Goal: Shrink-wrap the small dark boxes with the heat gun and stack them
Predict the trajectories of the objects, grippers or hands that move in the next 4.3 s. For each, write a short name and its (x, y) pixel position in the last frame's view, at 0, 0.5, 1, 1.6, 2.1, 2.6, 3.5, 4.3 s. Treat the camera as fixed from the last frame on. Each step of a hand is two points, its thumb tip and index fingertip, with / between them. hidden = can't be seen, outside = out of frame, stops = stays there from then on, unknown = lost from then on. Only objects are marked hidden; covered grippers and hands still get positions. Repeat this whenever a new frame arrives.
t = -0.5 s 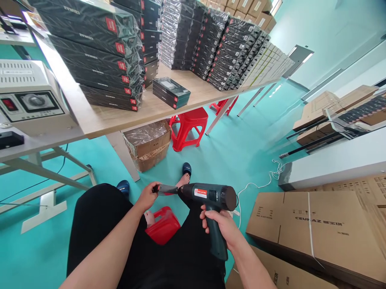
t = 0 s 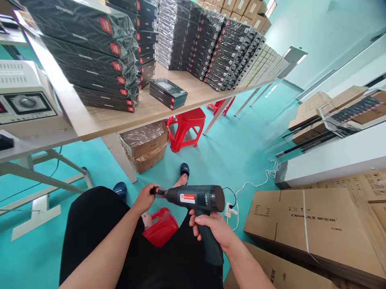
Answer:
dark green heat gun: (198, 202) (207, 199) (200, 195) (198, 226) (201, 189) (195, 181) (190, 195) (214, 207)
small dark box in plastic film: (160, 192) (161, 191) (156, 201) (149, 194) (152, 195) (151, 191) (149, 187) (143, 197)
left hand: (153, 196)/(160, 188) (155, 196)/(159, 188) (151, 192)/(153, 190) (145, 187)/(147, 185) (148, 181)/(162, 183) unknown
right hand: (193, 216)/(189, 213) (205, 211)/(201, 207) (197, 210)/(191, 205) (200, 247)/(191, 240) (198, 201)/(193, 198) (193, 198)/(187, 195) (183, 209)/(180, 206) (216, 219)/(207, 217)

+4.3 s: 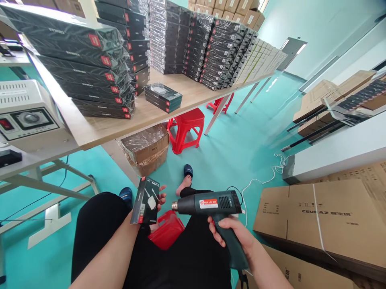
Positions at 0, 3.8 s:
dark green heat gun: (216, 208) (235, 205)
small dark box in plastic film: (147, 201) (159, 86)
left hand: (154, 187)/(165, 185) (179, 208)/(180, 200)
right hand: (219, 220)/(209, 218) (234, 221)/(226, 219)

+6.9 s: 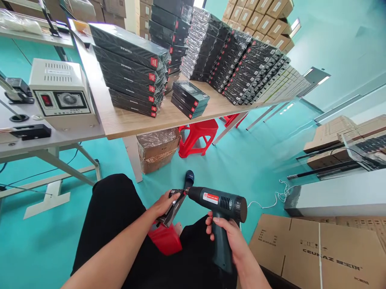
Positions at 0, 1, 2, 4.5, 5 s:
dark green heat gun: (221, 207) (211, 215) (204, 221) (225, 214) (212, 206)
small dark box in plastic film: (173, 207) (172, 194) (164, 189) (171, 203) (170, 200)
left hand: (172, 191)/(175, 192) (169, 184)/(177, 190) (158, 181)/(163, 183) (171, 188)/(175, 195) unknown
right hand: (215, 218)/(209, 215) (209, 228)/(202, 223) (201, 237)/(195, 228) (222, 222)/(214, 217) (211, 228)/(204, 222)

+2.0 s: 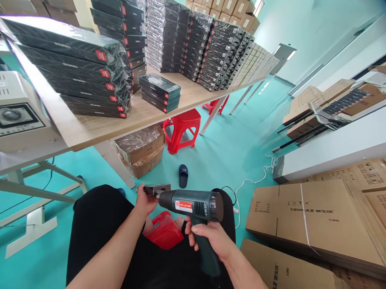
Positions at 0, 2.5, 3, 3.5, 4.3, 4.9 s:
dark green heat gun: (195, 210) (214, 198) (199, 194) (193, 224) (197, 187) (209, 184)
small dark box in plastic film: (156, 189) (165, 201) (163, 198) (162, 196) stops
left hand: (148, 183)/(154, 184) (162, 187)/(168, 193) unknown
right hand: (194, 225)/(187, 219) (213, 206)/(206, 204) (200, 215)/(194, 211) (203, 249)/(199, 250) (198, 201)/(192, 197) (209, 197)/(203, 194)

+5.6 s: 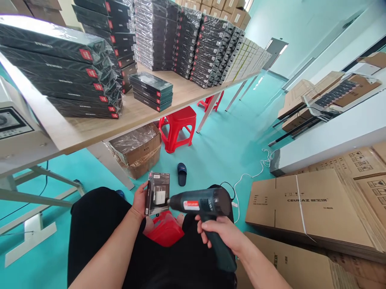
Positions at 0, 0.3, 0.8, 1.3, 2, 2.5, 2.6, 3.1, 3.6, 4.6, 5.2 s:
dark green heat gun: (204, 206) (189, 215) (203, 207) (200, 206) (187, 204) (206, 200) (207, 200) (206, 202) (215, 211) (207, 212) (211, 201)
small dark box in plastic film: (158, 193) (160, 192) (155, 189) (154, 190) (146, 189) (156, 187) (157, 187) (155, 188) (152, 189) (160, 199) (161, 205)
left hand: (151, 183)/(162, 185) (153, 183)/(163, 183) (147, 180)/(155, 180) (144, 183)/(151, 188) (145, 183)/(151, 186) (143, 184)/(151, 186) (144, 183)/(151, 186) (148, 185)/(152, 182) (146, 191)/(148, 184) (155, 194)/(159, 192) (157, 196)/(157, 196)
right hand: (205, 227)/(199, 224) (191, 241)/(187, 242) (202, 224)/(195, 220) (193, 220)/(187, 216) (185, 219)/(180, 214) (202, 211)/(197, 208) (202, 210)/(196, 207) (204, 214)/(197, 209) (214, 226)/(206, 220) (207, 229)/(198, 223) (210, 214)/(202, 210)

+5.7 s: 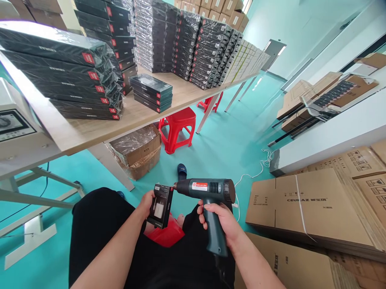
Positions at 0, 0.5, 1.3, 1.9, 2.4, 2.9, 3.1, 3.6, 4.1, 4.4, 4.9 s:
dark green heat gun: (209, 194) (197, 222) (203, 221) (216, 199) (209, 190) (191, 206) (197, 183) (196, 183) (204, 184) (202, 202) (195, 203)
small dark box in plastic film: (160, 205) (157, 201) (154, 195) (158, 194) (159, 197) (159, 195) (160, 199) (158, 197) (158, 195) stops
left hand: (158, 196)/(157, 195) (152, 192)/(152, 191) (147, 189)/(147, 187) (154, 183)/(166, 186) (155, 185)/(167, 186) (156, 185)/(165, 188) (155, 185)/(166, 188) (153, 184)/(165, 186) stops
right hand: (206, 206)/(200, 204) (202, 241)/(195, 236) (204, 244)/(195, 237) (214, 207)/(208, 205) (208, 197)/(201, 195) (196, 220)/(189, 216) (194, 201)/(189, 197) (195, 194)/(191, 191) (203, 196)/(198, 194) (205, 219)/(199, 216) (199, 218)/(192, 214)

